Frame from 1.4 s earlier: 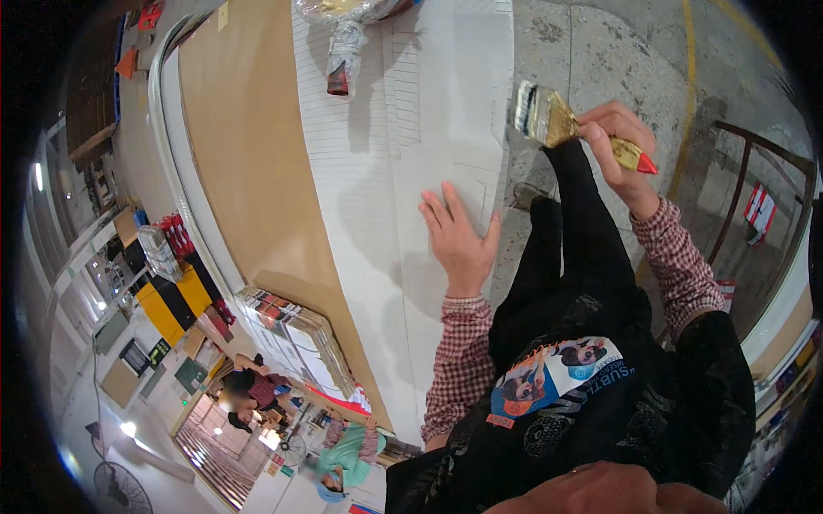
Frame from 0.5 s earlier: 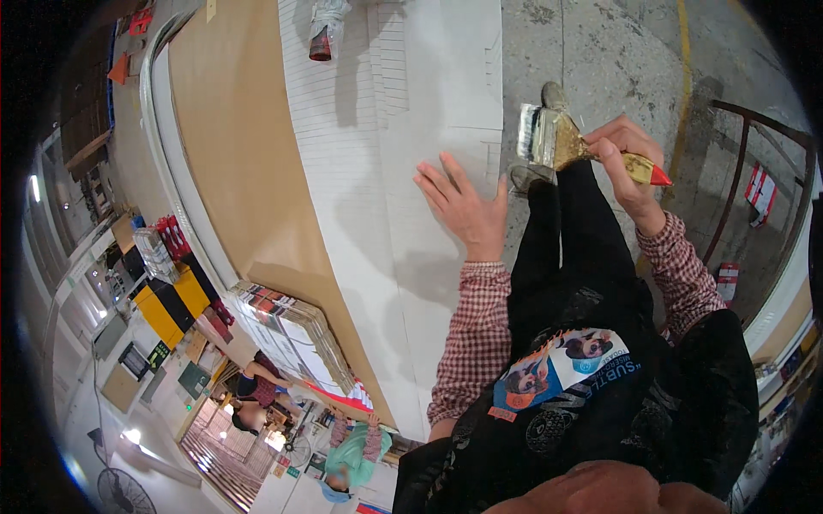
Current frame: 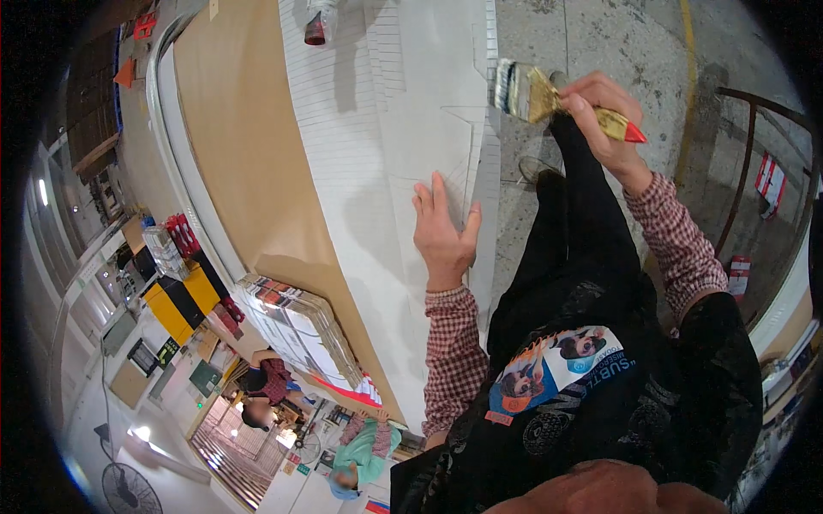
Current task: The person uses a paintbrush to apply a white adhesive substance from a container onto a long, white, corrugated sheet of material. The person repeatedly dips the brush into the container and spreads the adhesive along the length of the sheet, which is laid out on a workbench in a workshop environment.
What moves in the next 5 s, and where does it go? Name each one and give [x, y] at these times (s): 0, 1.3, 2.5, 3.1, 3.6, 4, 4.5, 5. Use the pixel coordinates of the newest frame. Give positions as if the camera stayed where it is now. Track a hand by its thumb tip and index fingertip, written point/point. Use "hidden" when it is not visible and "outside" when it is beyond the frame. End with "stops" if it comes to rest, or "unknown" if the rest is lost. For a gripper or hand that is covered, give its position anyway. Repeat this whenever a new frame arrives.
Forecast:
paintbrush with red-tipped yellow handle: [557, 100] [566, 165] [563, 230] [534, 231] [538, 262] [554, 278] [526, 267] [531, 297]
left hand: [475, 206]/[434, 175] [486, 237]/[435, 216] [496, 246]/[442, 236] [466, 281]/[438, 253] [477, 272]/[438, 249] [492, 282]/[442, 275] [472, 302]/[438, 277] [478, 294]/[440, 275]
right hand: [571, 99]/[575, 106] [581, 162]/[584, 169] [576, 230]/[578, 234] [542, 234]/[546, 233] [548, 260]/[550, 260] [564, 278]/[567, 280] [536, 270]/[538, 269] [540, 297]/[543, 297]

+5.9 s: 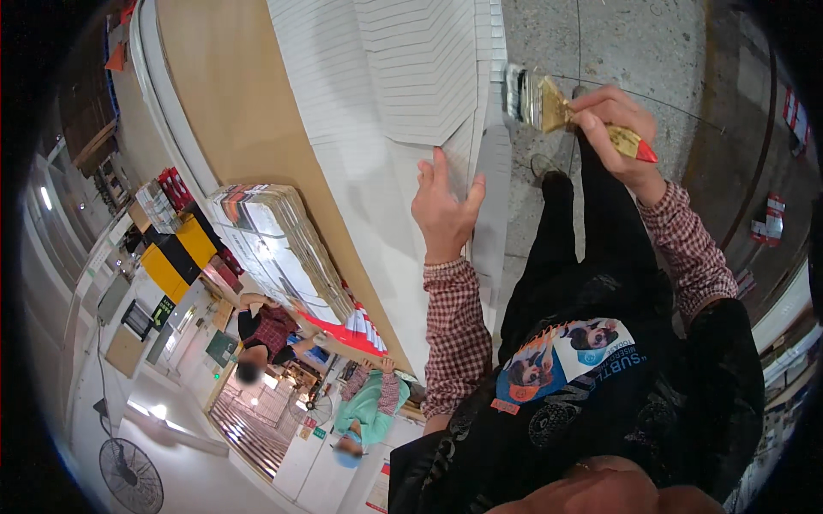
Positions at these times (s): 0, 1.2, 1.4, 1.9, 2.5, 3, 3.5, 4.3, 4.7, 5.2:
paintbrush with red-tipped yellow handle: [570, 113] [556, 138] [561, 162] [577, 202] [558, 197] [546, 206] [570, 243] [545, 245] [562, 274] [546, 272]
left hand: [478, 178]/[436, 150] [478, 219]/[441, 189] [477, 218]/[440, 188] [502, 204]/[445, 187] [484, 242]/[443, 216] [482, 242]/[444, 215] [502, 243]/[452, 237] [483, 264]/[447, 238] [505, 254]/[456, 249] [483, 285]/[449, 267]
right hand: [581, 116]/[581, 117] [566, 142]/[569, 143] [568, 162]/[572, 160] [588, 202]/[589, 205] [565, 200]/[570, 200] [552, 211]/[557, 211] [579, 246]/[581, 246] [549, 248]/[555, 247] [570, 275]/[574, 275] [552, 276]/[556, 273]

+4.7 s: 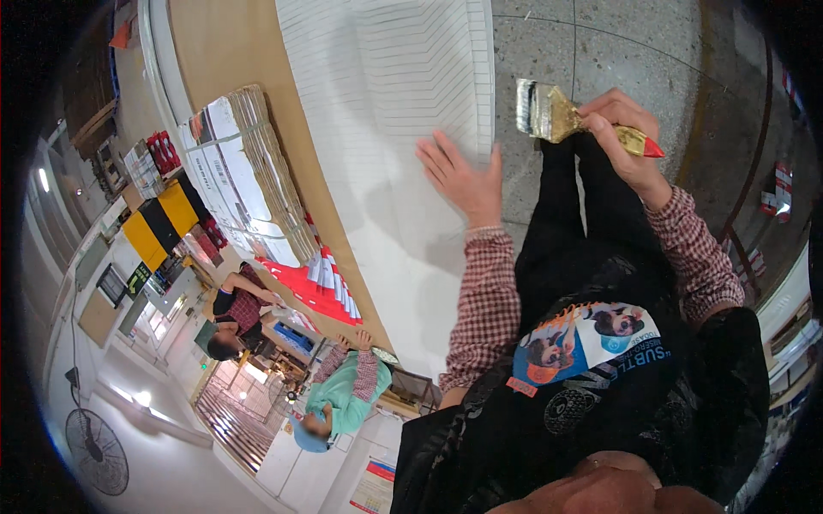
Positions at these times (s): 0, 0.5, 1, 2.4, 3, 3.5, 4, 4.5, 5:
paintbrush with red-tipped yellow handle: [577, 121] [555, 117] [543, 128] [533, 176] [548, 215] [532, 207] [525, 217] [549, 252] [521, 236]
left hand: [498, 151]/[435, 137] [471, 191]/[426, 167] [466, 188]/[429, 166] [463, 227]/[433, 195] [489, 219]/[440, 207] [467, 247]/[435, 221] [469, 245]/[437, 220] [488, 250]/[441, 245] [466, 273]/[436, 249]
right hand: [589, 118]/[594, 125] [565, 120]/[569, 122] [549, 130]/[555, 129] [536, 175]/[542, 174] [557, 215]/[561, 216] [539, 210]/[544, 209] [530, 219]/[533, 218] [558, 252]/[560, 252] [527, 242]/[531, 238]

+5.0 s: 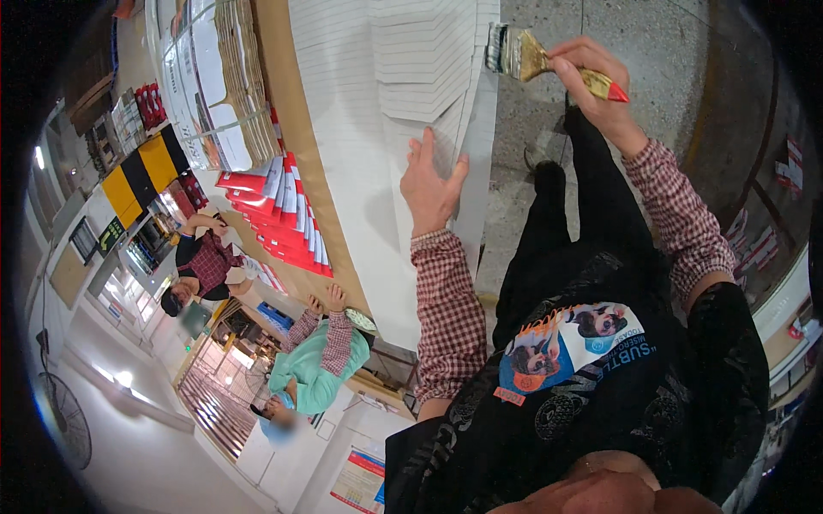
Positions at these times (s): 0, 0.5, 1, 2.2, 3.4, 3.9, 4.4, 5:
paintbrush with red-tipped yellow handle: [547, 62] [542, 104] [566, 144] [562, 190] [526, 220] [537, 235] [518, 239] [525, 255]
left hand: [466, 159]/[425, 131] [472, 155]/[427, 128] [490, 184]/[432, 168] [488, 188]/[435, 175] [472, 218]/[431, 195] [475, 248]/[432, 232] [462, 257]/[432, 231] [475, 245]/[433, 229]
right hand: [556, 67]/[560, 69] [550, 105]/[554, 108] [576, 144]/[578, 146] [574, 190]/[574, 190] [535, 217]/[539, 218] [545, 236]/[549, 235] [523, 240]/[527, 237] [532, 257]/[536, 256]

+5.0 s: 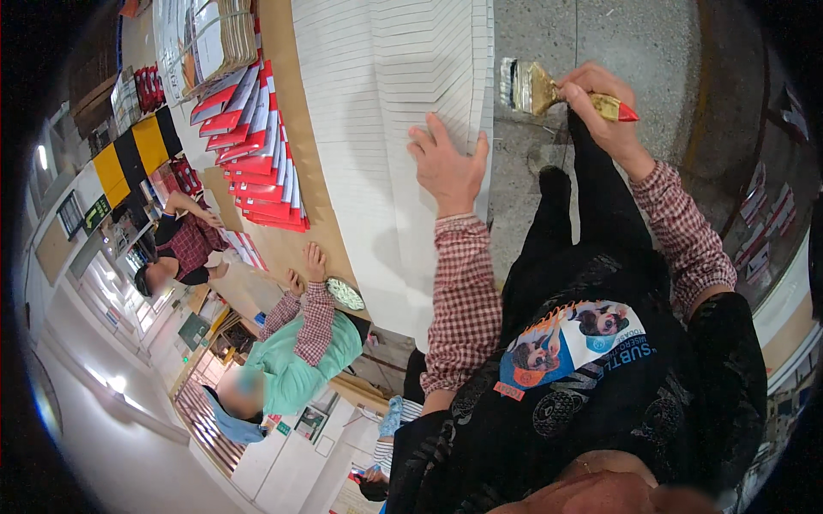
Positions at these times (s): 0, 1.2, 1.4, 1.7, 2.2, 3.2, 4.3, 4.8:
paintbrush with red-tipped yellow handle: [557, 93] [588, 125] [605, 125] [584, 139] [538, 120] [545, 134] [544, 191] [551, 177]
left hand: [484, 135]/[427, 115] [472, 180]/[429, 157] [479, 173]/[428, 154] [479, 174]/[428, 154] [473, 178]/[429, 154] [477, 176]/[429, 152] [474, 227]/[436, 201] [472, 227]/[436, 200]
right hand: [568, 90]/[572, 95] [614, 123]/[600, 119] [639, 135]/[625, 127] [611, 144]/[598, 145] [553, 123]/[547, 121] [560, 133]/[554, 131] [552, 195]/[551, 190] [563, 184]/[557, 178]

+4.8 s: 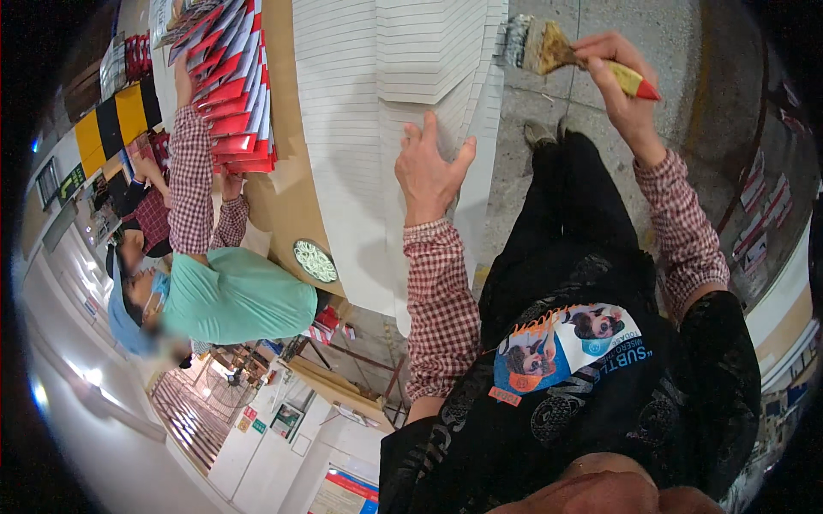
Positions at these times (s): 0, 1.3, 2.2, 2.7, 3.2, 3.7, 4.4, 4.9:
paintbrush with red-tipped yellow handle: [574, 55] [544, 112] [565, 93] [555, 132] [538, 143] [539, 109] [531, 185] [521, 184]
left hand: [471, 142]/[426, 114] [464, 172]/[423, 147] [464, 207]/[421, 178] [458, 205]/[421, 178] [461, 200]/[423, 170] [461, 192]/[422, 163] [464, 221]/[418, 200] [451, 226]/[417, 199]
right hand: [589, 61]/[580, 60] [559, 121]/[557, 116] [583, 100]/[574, 93] [569, 136]/[561, 131] [553, 153]/[548, 150] [557, 112]/[549, 110] [546, 190]/[542, 185] [530, 188]/[530, 184]

